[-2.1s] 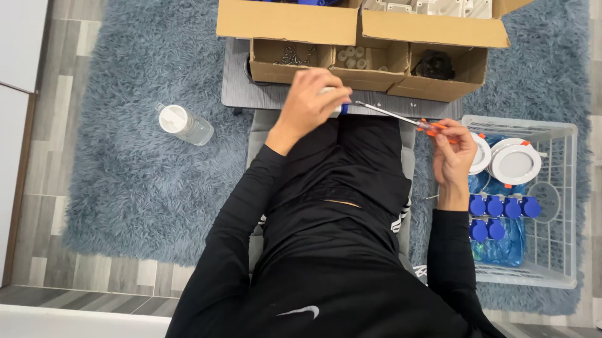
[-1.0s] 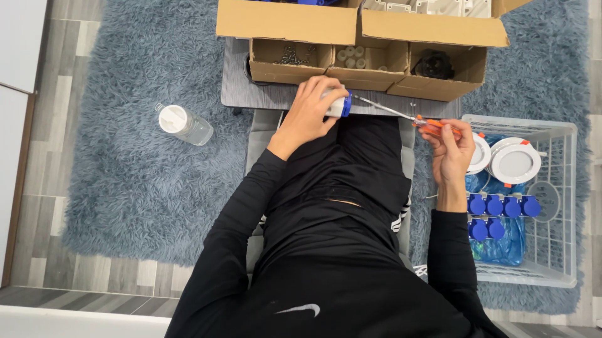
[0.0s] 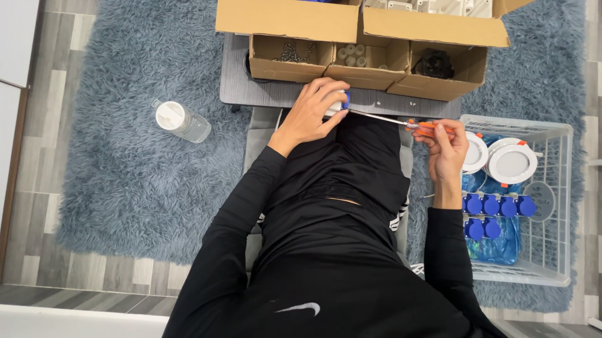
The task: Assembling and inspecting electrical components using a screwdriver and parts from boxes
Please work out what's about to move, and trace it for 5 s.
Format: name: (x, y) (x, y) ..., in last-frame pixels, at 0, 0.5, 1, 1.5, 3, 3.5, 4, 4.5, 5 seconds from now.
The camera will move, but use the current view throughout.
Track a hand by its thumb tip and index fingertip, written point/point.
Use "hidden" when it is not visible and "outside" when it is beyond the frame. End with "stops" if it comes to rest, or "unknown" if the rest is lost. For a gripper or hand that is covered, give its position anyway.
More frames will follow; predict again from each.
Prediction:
left hand: (346, 112)/(347, 101) (345, 109)/(348, 99) (341, 112)/(343, 103) (340, 114)/(342, 104) (348, 104)/(353, 99) (308, 56)/(309, 57) (343, 113)/(342, 82) (342, 119)/(350, 94) (346, 110)/(346, 104)
right hand: (444, 126)/(441, 121) (429, 129)/(429, 124) (427, 128)/(419, 125) (427, 125)/(420, 122) (439, 130)/(431, 125) (440, 133)/(436, 126) (442, 131)/(441, 117) (452, 127)/(445, 121) (444, 128)/(438, 122)

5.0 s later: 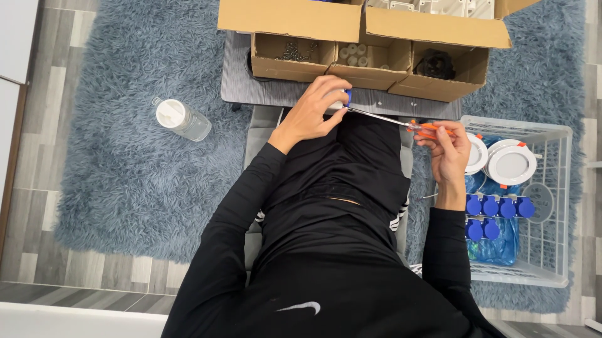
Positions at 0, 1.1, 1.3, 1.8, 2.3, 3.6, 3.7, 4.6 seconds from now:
right hand: (446, 128)/(439, 122) (446, 122)/(422, 120) (429, 127)/(426, 120) (431, 120)/(424, 119) stops

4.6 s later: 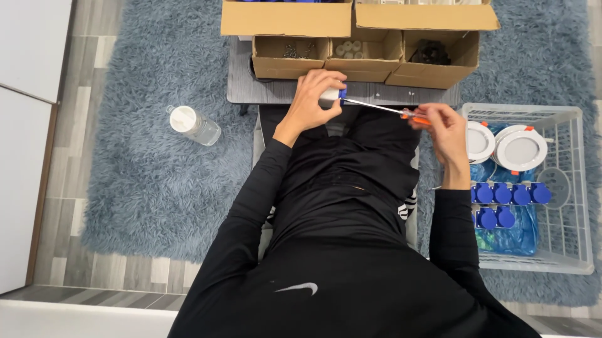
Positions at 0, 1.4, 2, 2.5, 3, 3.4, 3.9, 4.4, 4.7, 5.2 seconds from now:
orange-handled screwdriver: (395, 111) (397, 112) (401, 111) (404, 112) (405, 111) (408, 112) (407, 112) (422, 103) (420, 104) (411, 99)
left hand: (340, 104)/(345, 88) (342, 104)/(342, 90) (343, 102)/(342, 89) (345, 104)/(340, 95) (348, 102)/(342, 99) (348, 101)/(344, 98) (348, 97)/(344, 95) (315, 58)/(314, 57) (341, 95)/(333, 76) (336, 106)/(341, 85)
right hand: (429, 107)/(423, 104) (432, 108)/(425, 107) (430, 112)/(432, 105) (433, 120)/(437, 111) (434, 119)/(438, 111) (433, 123)/(441, 115) (432, 131)/(440, 133) (447, 121)/(465, 121) (453, 110)/(468, 100) (452, 102)/(454, 100)

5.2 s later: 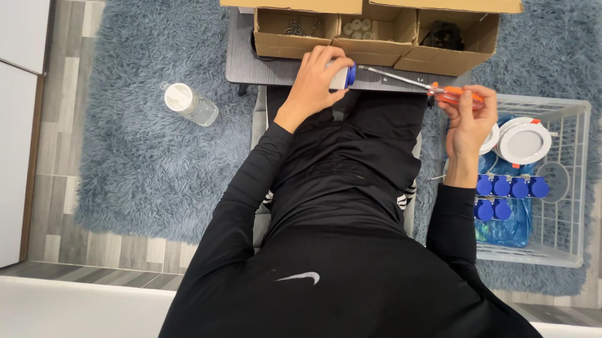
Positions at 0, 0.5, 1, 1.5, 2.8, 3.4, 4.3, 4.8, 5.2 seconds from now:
orange-handled screwdriver: (423, 85) (417, 94) (413, 93) (410, 95) (401, 100) (402, 99) (408, 104) (387, 113) (387, 113)
left hand: (343, 88)/(350, 65) (350, 84)/(347, 80) (349, 85)/(349, 74) (349, 86)/(349, 76) (345, 87)/(349, 80) (345, 86)/(348, 80) (330, 44)/(331, 41) (352, 113)/(349, 114) (349, 129)/(344, 113)
right hand: (467, 92)/(469, 89) (455, 93)/(458, 92) (452, 94)/(455, 93) (448, 92)/(443, 96) (436, 97)/(431, 97) (435, 100)/(430, 99) (443, 105)/(441, 100) (406, 115)/(411, 108) (407, 117)/(411, 110)

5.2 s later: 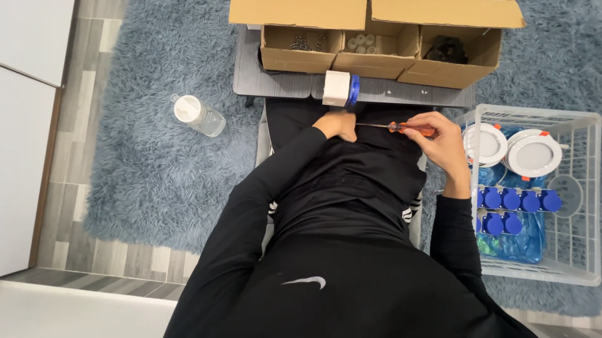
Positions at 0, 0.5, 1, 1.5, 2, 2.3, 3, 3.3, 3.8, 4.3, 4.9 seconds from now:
orange-handled screwdriver: (386, 127) (386, 126) (385, 127) (367, 146) (362, 140) (358, 135) (358, 135) (358, 135) (358, 135) (358, 135) (352, 137)
blue socket cover with black terminal block: (354, 91) (354, 91) (354, 91) (354, 91) (348, 86) (349, 92) (345, 97) (362, 108) (350, 95) (335, 76) (335, 77)
left hand: (351, 142)/(346, 127) (349, 138)/(347, 136) (358, 130)/(360, 138) (358, 125)/(359, 123) (331, 103)/(353, 87) (342, 109)/(359, 82) (352, 113)/(353, 85) (372, 127)/(368, 100) (366, 109)/(351, 84) (341, 78)/(335, 58) (318, 66)/(342, 51)
right hand: (406, 130)/(410, 123) (404, 130)/(408, 123) (402, 132)/(404, 125) (359, 155)/(360, 145) (336, 157)/(333, 153) (313, 223)/(305, 216) (364, 119)/(362, 112) (377, 92)/(374, 83) (426, 66)/(418, 68) (427, 74)/(426, 83) (360, 145)/(364, 134)

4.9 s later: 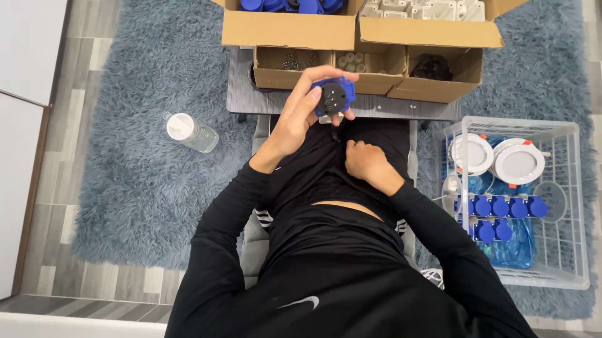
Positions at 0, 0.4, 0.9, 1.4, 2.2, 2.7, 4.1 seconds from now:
orange-handled screwdriver: (346, 149) (385, 148) (388, 144) (383, 154) (367, 150) (366, 146) (361, 149)
blue socket cover with black terminal block: (333, 97) (315, 98) (317, 109) (314, 116) (304, 105) (304, 101) (307, 98)
left hand: (316, 87)/(340, 72) (310, 87)/(322, 84) (329, 103)/(327, 103) (333, 101)/(329, 112) (323, 94)/(318, 96) (329, 90)/(315, 96) (328, 85)/(316, 99)
right hand: (353, 156)/(357, 146) (407, 165)/(402, 151) (408, 164)/(407, 146) (406, 165)/(392, 157) (382, 171)/(379, 154) (378, 163)/(376, 146) (372, 170)/(374, 154)

